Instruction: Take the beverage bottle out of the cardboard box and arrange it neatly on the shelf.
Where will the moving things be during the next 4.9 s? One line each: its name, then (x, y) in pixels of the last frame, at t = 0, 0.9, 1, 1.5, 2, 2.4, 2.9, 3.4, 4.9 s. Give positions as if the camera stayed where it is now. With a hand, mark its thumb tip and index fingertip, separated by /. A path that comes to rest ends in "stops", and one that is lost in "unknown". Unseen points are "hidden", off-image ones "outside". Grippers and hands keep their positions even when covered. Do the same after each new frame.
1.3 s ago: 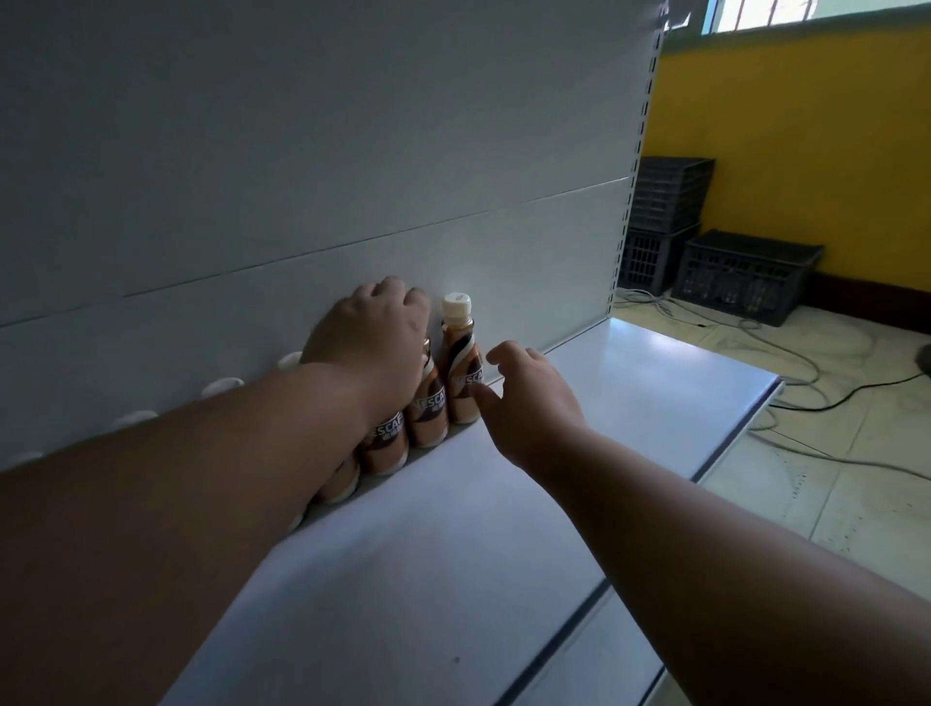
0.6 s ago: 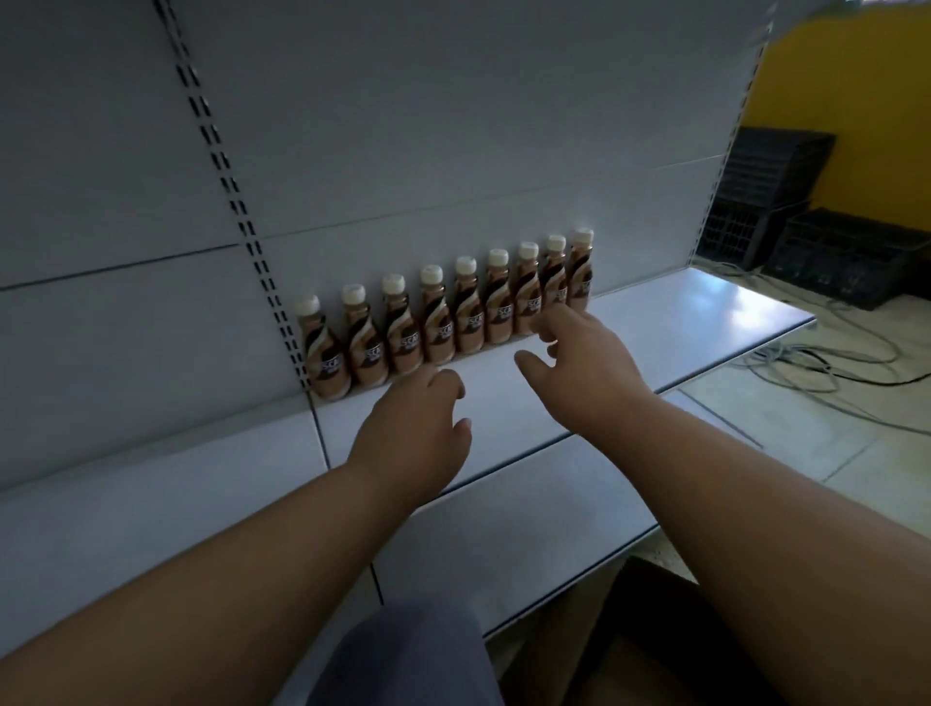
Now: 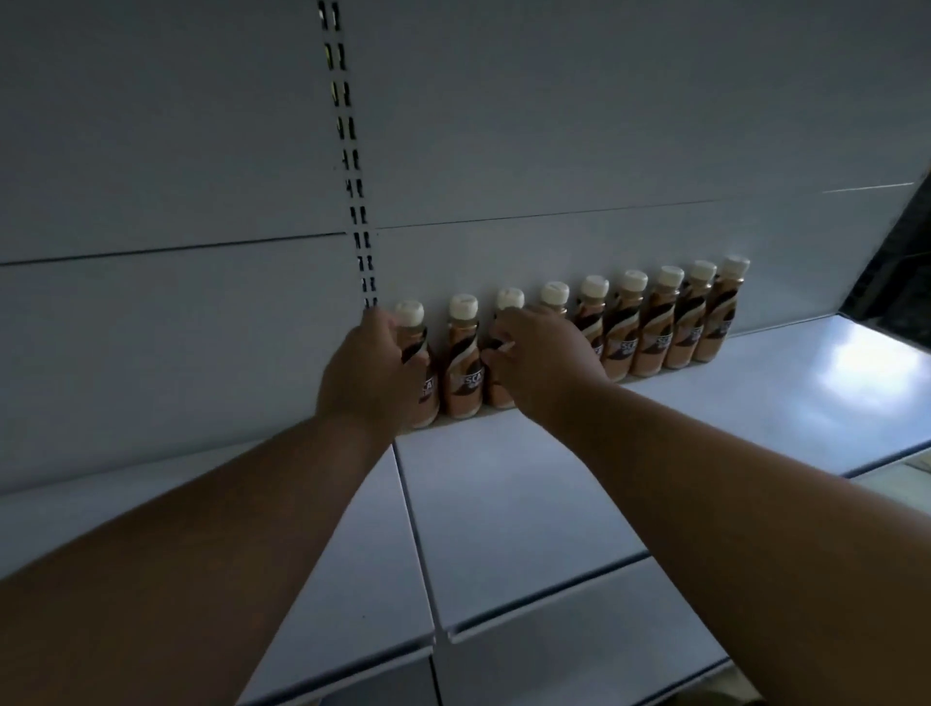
brown coffee bottle with white cap: (416, 371) (416, 372) (417, 372) (407, 316) (407, 316) (407, 316) (407, 316) (407, 316) hidden
brown coffee bottle with white cap: (463, 364) (463, 366) (464, 365) (472, 389) (472, 389) (472, 389) (472, 389) (472, 389) hidden
brown coffee bottle with white cap: (502, 357) (502, 357) (502, 357) (502, 357) (507, 366) (507, 364) (515, 391) (515, 391) hidden
brown coffee bottle with white cap: (554, 301) (554, 301) (554, 301) (554, 301) (549, 353) (548, 352) (551, 366) (551, 366) hidden
brown coffee bottle with white cap: (589, 320) (589, 320) (589, 320) (589, 320) (589, 320) (589, 320) (589, 320) (615, 334) (597, 368)
brown coffee bottle with white cap: (623, 329) (623, 329) (623, 329) (623, 329) (623, 329) (623, 329) (623, 329) (628, 336) (630, 347)
left hand: (417, 349)/(401, 338) (413, 316)/(417, 305) (411, 316)/(415, 304) (496, 323)/(492, 302) (522, 302)/(519, 286) (524, 305)/(514, 299) (591, 296)/(586, 274) (605, 281)/(594, 283) (690, 278)/(679, 268)
right hand: (494, 342)/(498, 342) (466, 309)/(459, 296) (463, 311)/(458, 292) (549, 322)/(545, 320) (559, 290)/(556, 285) (557, 290)/(553, 280) (643, 273)/(634, 264) (640, 278)/(632, 277) (714, 271)/(703, 274)

